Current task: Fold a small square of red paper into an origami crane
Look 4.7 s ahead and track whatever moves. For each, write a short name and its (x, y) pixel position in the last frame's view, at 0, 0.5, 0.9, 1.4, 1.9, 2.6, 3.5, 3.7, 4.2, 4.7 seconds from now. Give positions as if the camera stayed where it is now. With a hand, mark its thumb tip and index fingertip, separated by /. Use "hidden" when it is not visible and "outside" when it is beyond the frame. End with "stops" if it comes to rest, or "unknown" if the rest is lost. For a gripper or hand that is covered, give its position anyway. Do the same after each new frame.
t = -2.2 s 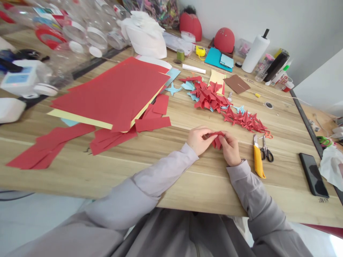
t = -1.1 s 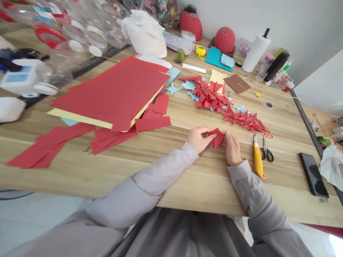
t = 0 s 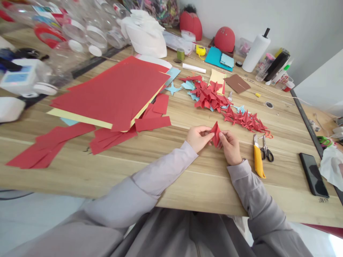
small red origami paper: (215, 135) (214, 136) (215, 137) (215, 138) (216, 144) (215, 142) (212, 142) (212, 144) (213, 140) (213, 138)
left hand: (217, 134)/(216, 131) (219, 134)/(215, 133) (219, 135)/(216, 134) (219, 134)/(217, 132) (217, 137)/(217, 136) (213, 128)/(212, 133) (210, 122)/(211, 135) (216, 128)/(212, 138) (219, 134)/(216, 136) (219, 134)/(216, 136)
right hand: (219, 133)/(218, 135) (220, 134)/(217, 135) (219, 135)/(219, 138) (218, 135)/(218, 139) (217, 138)/(219, 143) (217, 138)/(219, 143) (214, 139)/(216, 143) stops

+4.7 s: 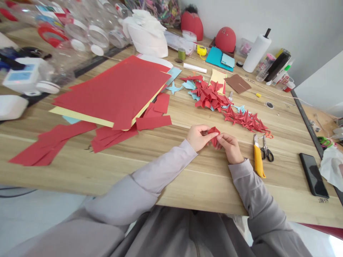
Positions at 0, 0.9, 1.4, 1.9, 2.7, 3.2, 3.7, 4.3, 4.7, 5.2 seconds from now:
left hand: (220, 134)/(217, 136) (221, 138)/(215, 137) (218, 128)/(215, 138) (220, 132)/(215, 137) (219, 131)/(220, 128) (220, 134)/(218, 130) (220, 135)/(218, 133) (219, 135)/(219, 136) (218, 132)/(219, 133) (220, 138)/(219, 138)
right hand: (216, 137)/(215, 143) (211, 142)/(211, 143) (211, 140)/(212, 144) (209, 146)/(210, 143) (223, 132)/(222, 134) (219, 136)/(220, 132) (219, 135)/(219, 136) (220, 136)/(222, 140) (225, 132)/(224, 142) (218, 136)/(221, 141)

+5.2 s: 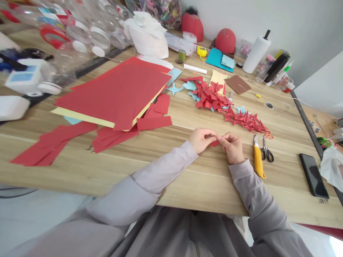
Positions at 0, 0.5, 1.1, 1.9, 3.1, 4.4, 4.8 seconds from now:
small red origami paper: (215, 142) (220, 137) (218, 132) (217, 137) stops
left hand: (220, 138)/(219, 139) (213, 136)/(222, 130) (218, 134)/(220, 133) (219, 135)/(218, 134) stops
right hand: (218, 137)/(221, 141) (228, 130)/(229, 140) (221, 134)/(221, 132) (219, 136)/(220, 136) stops

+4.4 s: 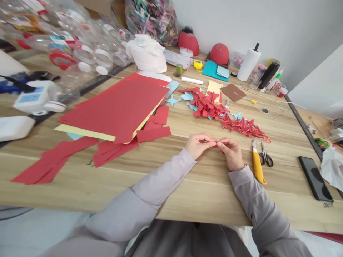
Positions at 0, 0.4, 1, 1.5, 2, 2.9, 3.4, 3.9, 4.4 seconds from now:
left hand: (217, 144)/(215, 144) (217, 143)/(215, 142) (218, 143)/(214, 137) (216, 139)/(215, 135) (215, 141)/(216, 135) (217, 142)/(216, 141) (216, 142)/(216, 144) (216, 141)/(215, 144) (216, 144)/(217, 139)

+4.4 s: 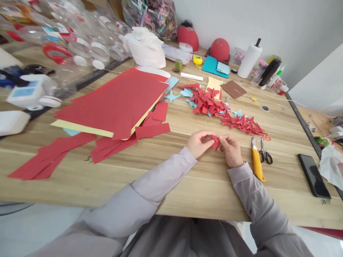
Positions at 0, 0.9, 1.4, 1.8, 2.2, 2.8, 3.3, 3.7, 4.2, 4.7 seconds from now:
left hand: (216, 141)/(216, 136) (216, 141)/(219, 136) (215, 143)/(218, 136) (216, 137)/(215, 138) (213, 135)/(215, 131) (213, 140)/(215, 139) (209, 137)/(215, 138) (216, 141)/(215, 137) stops
right hand: (220, 137)/(219, 141) (222, 138)/(222, 136) (221, 138)/(220, 136) (220, 137)/(217, 137) (218, 139)/(221, 139) (219, 139)/(221, 138) (216, 142)/(220, 141) stops

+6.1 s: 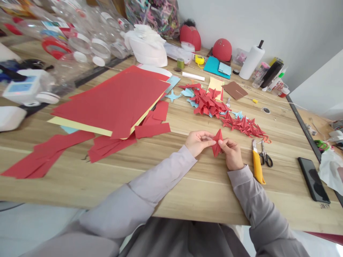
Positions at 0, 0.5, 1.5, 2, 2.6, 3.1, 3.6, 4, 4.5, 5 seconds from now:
small red origami paper: (217, 143) (216, 144) (212, 147) (215, 144) (216, 142) (214, 141) (213, 138) stops
left hand: (218, 143)/(215, 138) (218, 142)/(216, 136) (216, 137)/(213, 145) (217, 139)/(216, 138) (216, 138)/(215, 130) (216, 139)/(217, 132) (215, 140)/(213, 127) (215, 142)/(213, 125) (214, 136)/(214, 128) (215, 139)/(212, 136)
right hand: (219, 141)/(221, 149) (219, 141)/(220, 148) (213, 145)/(215, 147) (216, 143)/(217, 145) (219, 141)/(221, 148) (217, 142)/(218, 145) (219, 142)/(219, 136) (217, 143)/(213, 140) (217, 144)/(215, 140) (213, 146)/(214, 143)

